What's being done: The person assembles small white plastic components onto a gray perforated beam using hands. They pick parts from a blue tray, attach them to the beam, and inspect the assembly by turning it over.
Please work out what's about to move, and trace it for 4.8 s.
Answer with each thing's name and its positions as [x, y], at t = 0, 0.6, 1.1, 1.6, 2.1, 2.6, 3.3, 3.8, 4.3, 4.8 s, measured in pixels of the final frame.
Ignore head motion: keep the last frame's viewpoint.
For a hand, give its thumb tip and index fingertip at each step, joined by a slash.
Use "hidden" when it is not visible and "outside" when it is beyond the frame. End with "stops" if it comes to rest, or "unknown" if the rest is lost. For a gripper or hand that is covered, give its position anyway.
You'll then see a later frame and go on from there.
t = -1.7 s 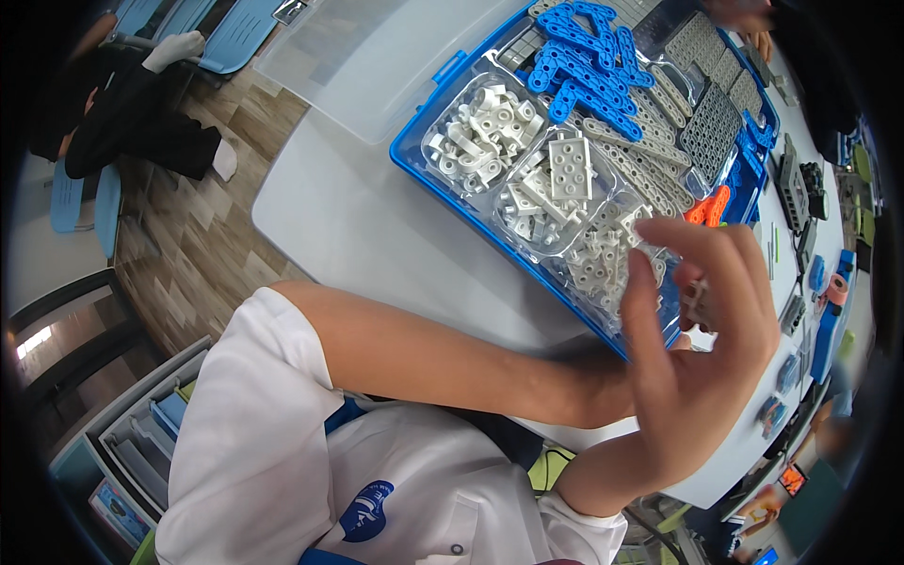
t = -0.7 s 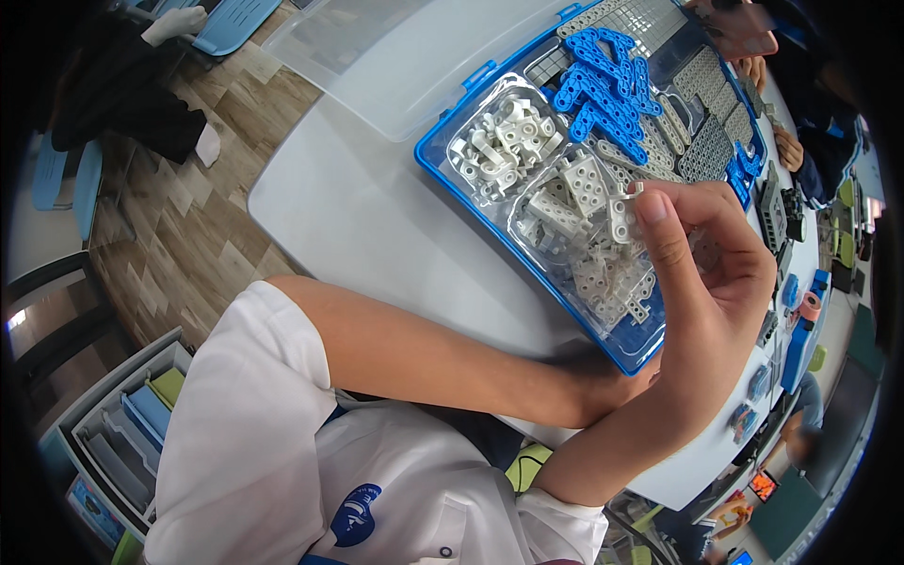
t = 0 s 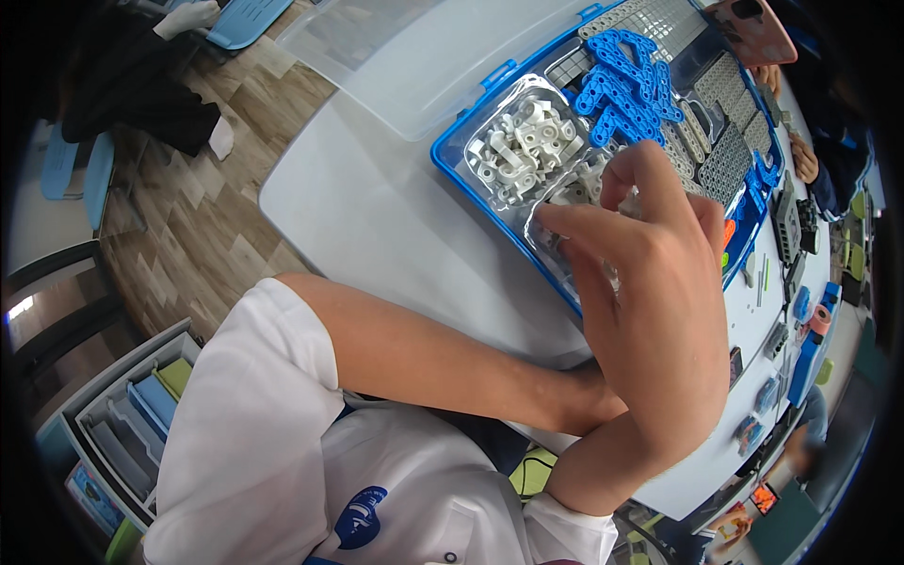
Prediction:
bunch of small white connectors: hidden hidden hidden hidden hidden hidden [711, 337] [724, 328] [737, 319] [801, 304]
flat white connector plate: [594, 216] [587, 235] [587, 224] [587, 212] [587, 198] [573, 227] [565, 239] [562, 246] [686, 275] hidden
left hand: [621, 418]/[652, 398] [619, 421]/[651, 403] [617, 421]/[648, 403] [614, 423]/[645, 403] [617, 420]/[646, 401] [603, 427]/[633, 404] [563, 187]/[595, 163] [571, 195]/[585, 167] [670, 242]/[657, 228] [554, 242]/[563, 215]
right hand: [587, 254]/[566, 219] [578, 234]/[586, 208] [599, 240]/[595, 210] [599, 248]/[584, 211] [630, 230]/[620, 172] [604, 278]/[619, 224] [574, 288]/[588, 251] [554, 306]/[573, 271] [672, 292]/[701, 249] [836, 218]/[836, 223]

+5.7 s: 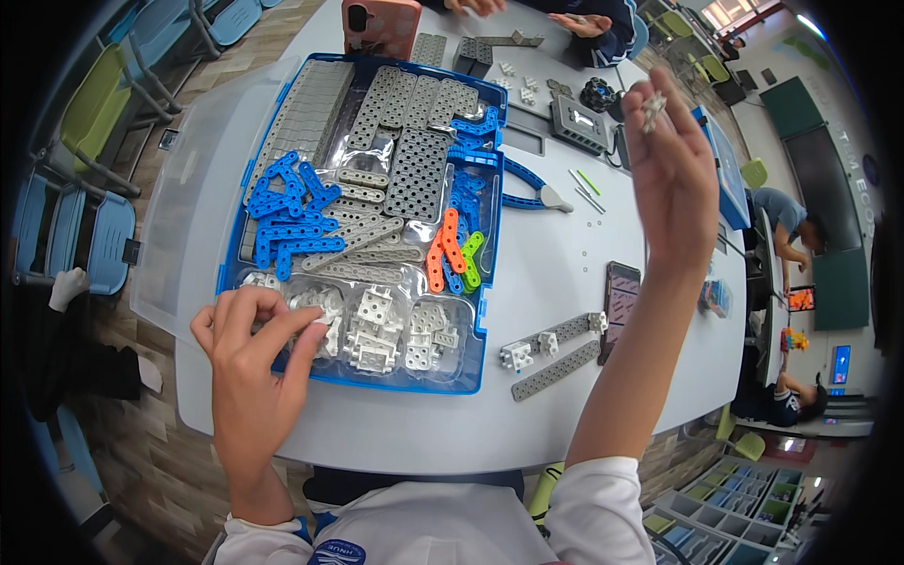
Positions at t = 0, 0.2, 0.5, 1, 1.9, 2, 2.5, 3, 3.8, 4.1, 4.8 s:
gray perforated beam with white connectors: [554, 338] [554, 338] [554, 338] [554, 338] [554, 338] [554, 338] [554, 338] [554, 338] [554, 338] [555, 347] [572, 366]
plain gray perforated beam: [557, 371] [557, 371] [557, 371] [557, 371] [557, 371] [557, 371] [557, 371] [557, 371] [547, 396] [570, 410] [583, 385]
bunch of small white connectors: [651, 112] [611, 183] [605, 81] [589, 50] hidden hidden hidden hidden hidden hidden hidden
left hand: [316, 331]/[309, 318] [315, 327]/[308, 314] [319, 330]/[309, 311] outside outside outside outside [560, 528]/[571, 511] [495, 360]/[503, 317] [515, 362]/[514, 326] [547, 386]/[546, 344]
right hand: [661, 120]/[644, 71] [617, 184]/[608, 134] [610, 68]/[611, 68] [588, 44]/[598, 50] [601, 24]/[593, 25] [595, 33]/[593, 33] [612, 29]/[614, 34] unknown

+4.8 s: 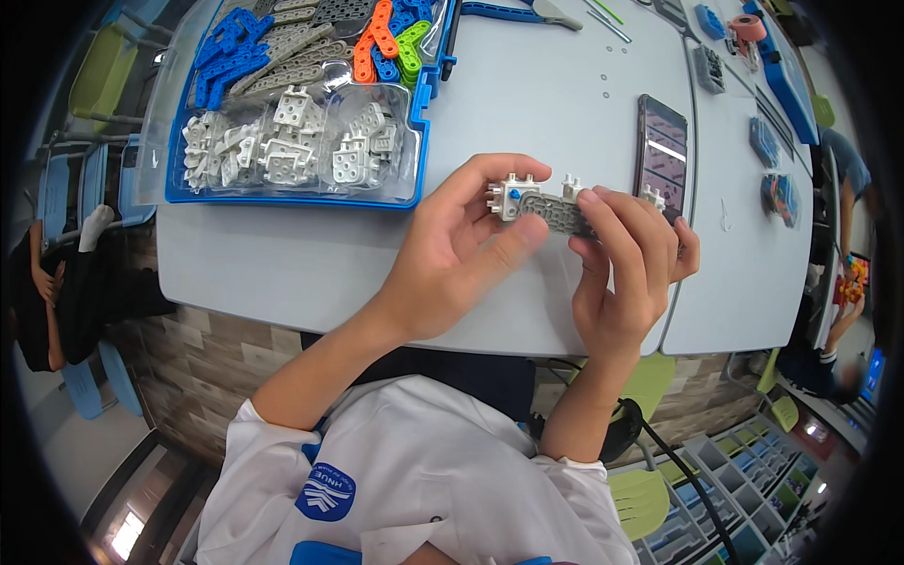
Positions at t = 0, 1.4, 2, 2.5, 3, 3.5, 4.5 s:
gray perforated beam with white connectors: [576, 198] [558, 219] [564, 215] [561, 214] [560, 214] [560, 214] [580, 219]
plain gray perforated beam: [586, 219] [568, 231] [574, 227] [570, 226] [573, 230] [571, 229] [580, 241]
left hand: [533, 219]/[541, 169] [528, 230]/[542, 173] [521, 221]/[552, 174] [517, 224]/[543, 168] [519, 231]/[543, 166] [522, 229]/[539, 162] [523, 238]/[545, 182]
right hand: [565, 227]/[579, 193] [555, 242]/[573, 201] [562, 240]/[575, 199] [558, 242]/[572, 202] [562, 246]/[579, 203] [562, 245]/[577, 202] [561, 254]/[579, 220]

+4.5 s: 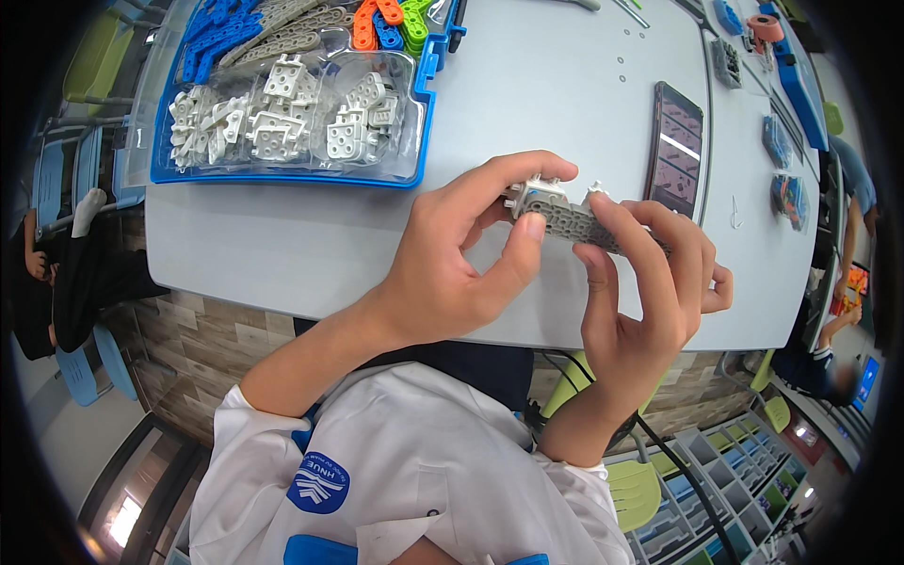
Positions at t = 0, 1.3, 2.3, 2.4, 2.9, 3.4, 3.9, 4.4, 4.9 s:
gray perforated beam with white connectors: [593, 206] [646, 284] [634, 300] [633, 297] [627, 298] [625, 303] [618, 292] [608, 283] [581, 240]
plain gray perforated beam: [593, 230] [652, 323] [636, 342] [634, 339] [624, 340] [622, 349] [614, 338] [598, 316] [584, 262]
left hand: [534, 224]/[558, 165] [559, 340]/[584, 316] [535, 367]/[578, 304] [534, 363]/[577, 300] [552, 327]/[581, 305] [544, 345]/[568, 319] [531, 312]/[570, 300] [516, 294]/[568, 242] [522, 238]/[545, 185]
right hand: [572, 243]/[593, 207] [672, 309]/[759, 275] [671, 325]/[730, 317] [665, 324]/[725, 320] [662, 327]/[719, 333] [669, 343]/[736, 347] [626, 346]/[706, 330] [627, 349]/[681, 303] [619, 287]/[660, 245]

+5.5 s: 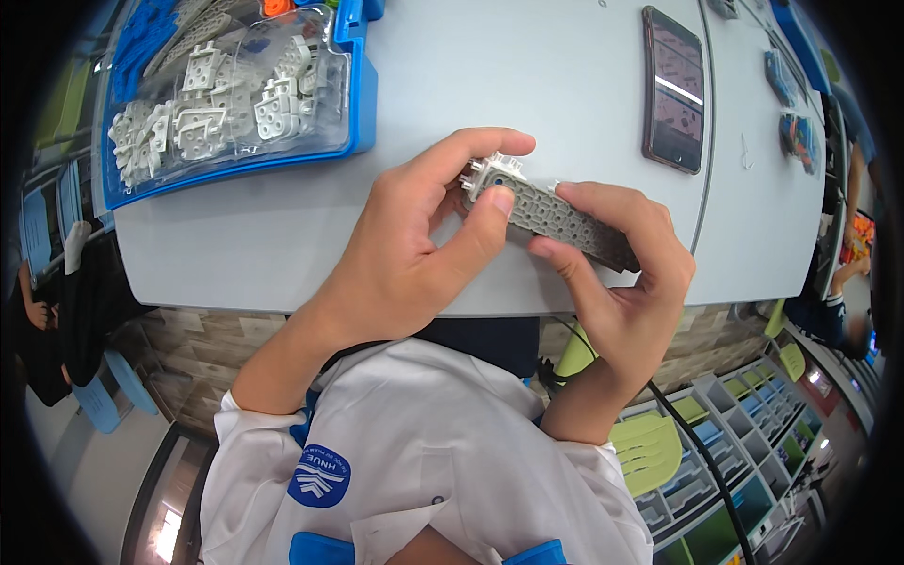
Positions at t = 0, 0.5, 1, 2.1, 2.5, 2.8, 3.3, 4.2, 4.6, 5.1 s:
gray perforated beam with white connectors: [551, 203] [546, 199] [538, 198] [585, 261] [584, 258] [562, 238] [569, 236] [601, 242] [600, 251] [592, 259]
plain gray perforated beam: [561, 223] [553, 217] [547, 219] [560, 295] [568, 305] [568, 263] [565, 257] [589, 296] [593, 310] [581, 302]
left hand: [499, 199]/[520, 147] [497, 196]/[518, 140] [494, 195]/[515, 146] [536, 292]/[577, 233] [536, 294]/[564, 224] [520, 276]/[546, 207] [536, 280]/[539, 250] [558, 292]/[579, 231] [556, 293]/[582, 268] [544, 297]/[566, 243]
right hand: [536, 246]/[567, 196] [531, 239]/[560, 192] [528, 241]/[557, 190] [567, 357]/[626, 313] [590, 383]/[677, 255] [652, 290]/[677, 184] [655, 263]/[661, 172] [707, 376]/[754, 228] [611, 377]/[736, 256] [651, 376]/[703, 241]

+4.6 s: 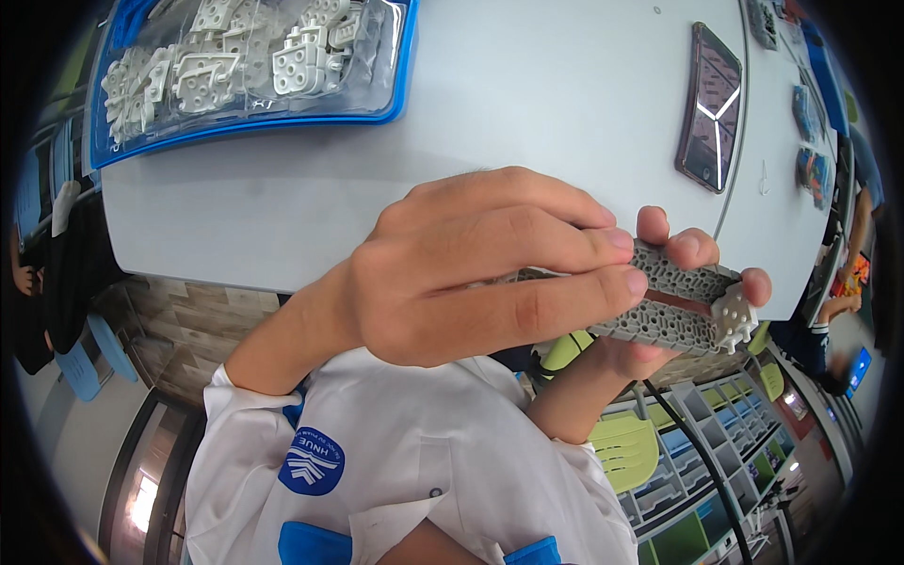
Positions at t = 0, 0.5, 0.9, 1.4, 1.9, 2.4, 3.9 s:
gray perforated beam with white connectors: [636, 264] [628, 271] [647, 257] [600, 257] [593, 237] [626, 171] [561, 66]
plain gray perforated beam: [621, 322] [612, 314] [618, 273] [568, 280] [568, 256] [631, 192] [576, 84]
left hand: [584, 300]/[626, 283] [570, 302]/[608, 253] [614, 308]/[638, 241] [631, 261]/[640, 246] [625, 242]/[628, 217] [597, 179]/[586, 99] [514, 144]/[491, 87]
right hand: [629, 390]/[758, 287] [669, 394]/[732, 268] [671, 308]/[680, 210] [665, 267]/[648, 189] [686, 243]/[654, 176] [736, 249]/[707, 174] [650, 173]/[719, 162]

